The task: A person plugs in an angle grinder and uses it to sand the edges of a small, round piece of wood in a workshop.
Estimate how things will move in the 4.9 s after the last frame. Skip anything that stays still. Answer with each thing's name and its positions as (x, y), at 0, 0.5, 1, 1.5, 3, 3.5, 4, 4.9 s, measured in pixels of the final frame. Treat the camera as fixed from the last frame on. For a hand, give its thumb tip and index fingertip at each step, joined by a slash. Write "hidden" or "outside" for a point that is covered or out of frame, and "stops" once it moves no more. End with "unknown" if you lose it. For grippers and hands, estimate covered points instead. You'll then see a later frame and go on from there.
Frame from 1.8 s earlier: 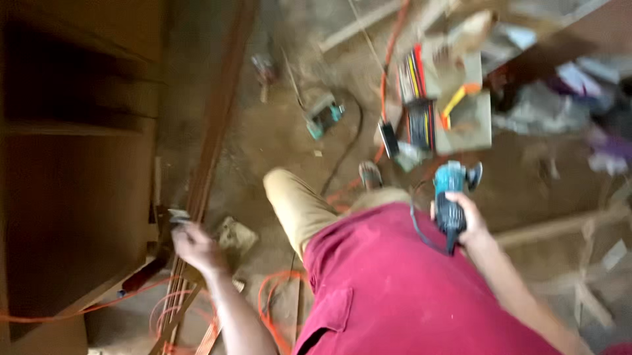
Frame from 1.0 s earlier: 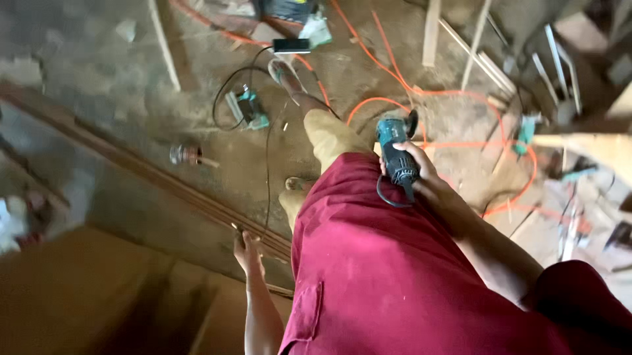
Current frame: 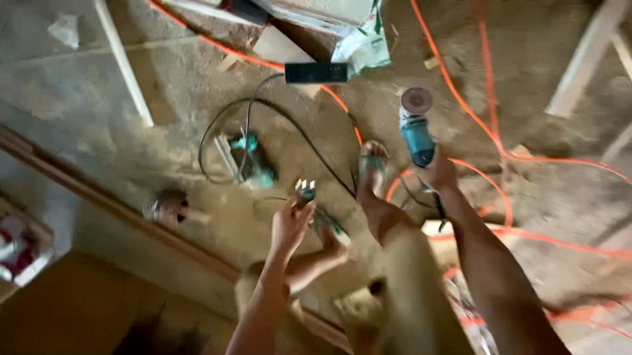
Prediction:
teal and black angle grinder: (418, 133) (413, 134) (405, 134) stops
black power plug: (306, 193) (340, 116) (373, 120) (369, 106) hidden (354, 73) stops
white power strip with black back: (316, 73) (316, 73) (316, 73) (339, 87) (344, 80) stops
left hand: (312, 199)/(307, 210) (342, 127)/(340, 123) (339, 125)/(335, 117) (335, 100)/(329, 65) (342, 100)/(335, 74) (339, 104)/(333, 82) (337, 103)/(331, 80) (340, 102)/(338, 79)
right hand: (406, 162)/(429, 153) (407, 154)/(425, 140) (363, 119)/(360, 119) (375, 109)/(381, 113) (366, 67)/(362, 67) (371, 67)/(363, 71) (363, 72)/(356, 74) (362, 69)/(363, 67)

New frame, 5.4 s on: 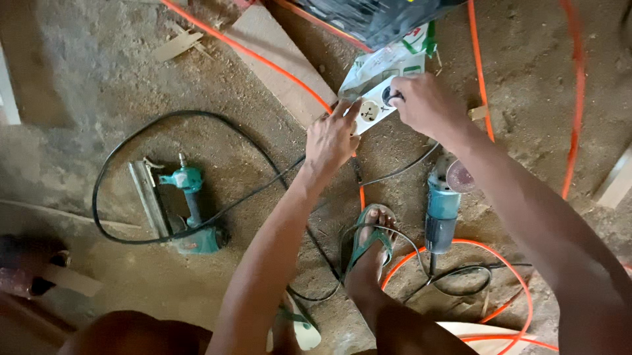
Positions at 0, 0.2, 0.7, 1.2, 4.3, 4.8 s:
teal and black angle grinder: (443, 203) (443, 203) (443, 203) (443, 203) (457, 205) outside
left hand: (355, 141)/(359, 103) (356, 141)/(360, 102) (345, 142)/(351, 116) (244, 227)/(243, 234) (204, 191)/(171, 197) unknown
right hand: (397, 103)/(397, 101) (396, 99)/(397, 102) (399, 106)/(385, 101) (290, 179)/(285, 152) (438, 218)/(452, 215) unknown

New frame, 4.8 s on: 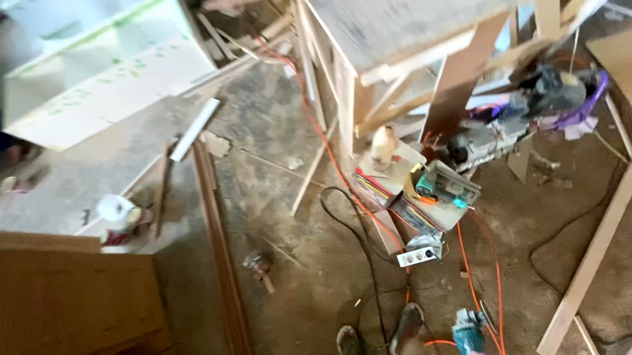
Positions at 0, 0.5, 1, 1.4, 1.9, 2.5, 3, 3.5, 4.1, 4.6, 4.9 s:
teal and black angle grinder: (436, 298) (406, 267) (307, 122) (347, 97) (311, 112) (328, 127) (390, 128) (370, 126) (347, 109) (344, 115) (345, 120)

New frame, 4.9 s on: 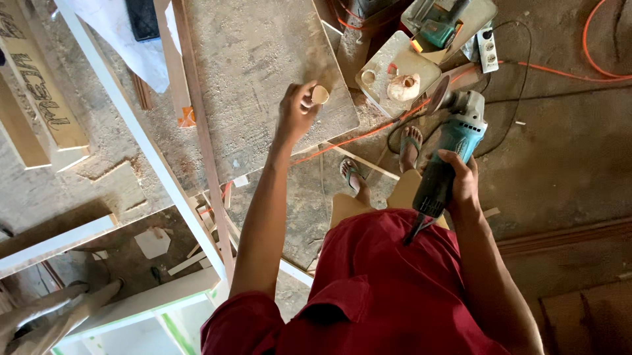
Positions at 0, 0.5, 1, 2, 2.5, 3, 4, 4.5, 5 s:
teal and black angle grinder: (452, 151) (428, 148) (411, 148) (395, 136) (392, 137) (389, 135) (395, 127) (393, 136) (392, 134)
small round wood piece: (320, 95) (346, 100) (347, 103) (351, 103) stops
left hand: (316, 99)/(313, 82) (346, 112)/(347, 88) (345, 107)/(347, 91) (357, 96)/(350, 101) (356, 102)/(350, 100) stops
right hand: (435, 153)/(441, 150) (411, 148)/(419, 144) (390, 151)/(400, 146) (379, 145)/(390, 139) (377, 146)/(388, 140) (372, 146)/(385, 140) (380, 137)/(392, 133) (380, 144)/(389, 140) (375, 142)/(389, 138)

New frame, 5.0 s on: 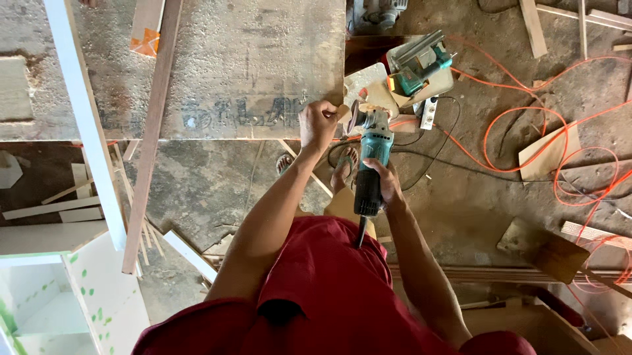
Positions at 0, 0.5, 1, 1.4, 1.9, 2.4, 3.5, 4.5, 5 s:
teal and black angle grinder: (373, 159) (372, 159) (375, 154) (377, 152) (375, 155) (379, 150) (406, 150) (387, 160) (379, 159)
right hand: (359, 160)/(366, 160) (360, 162)/(367, 161) (361, 157)/(368, 157) (362, 154)/(368, 154) (360, 158)/(367, 156) (363, 155)/(371, 152) (391, 156)/(395, 156) (371, 164)/(377, 161) (364, 163)/(371, 159)

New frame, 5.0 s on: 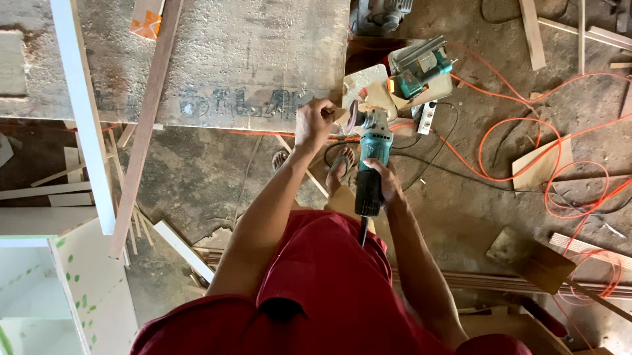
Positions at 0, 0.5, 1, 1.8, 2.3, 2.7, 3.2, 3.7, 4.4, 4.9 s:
teal and black angle grinder: (372, 159) (370, 160) (369, 157) (376, 150) (380, 146) (373, 157) (367, 159) (368, 156) (377, 150) (378, 152)
right hand: (358, 162)/(365, 158) (357, 164)/(362, 161) (355, 160)/(361, 160) (361, 155)/(368, 150) (362, 152)/(370, 146) (358, 160)/(362, 159) (355, 162)/(361, 160) (352, 158)/(360, 158) (361, 156)/(368, 152) (361, 157)/(366, 155)

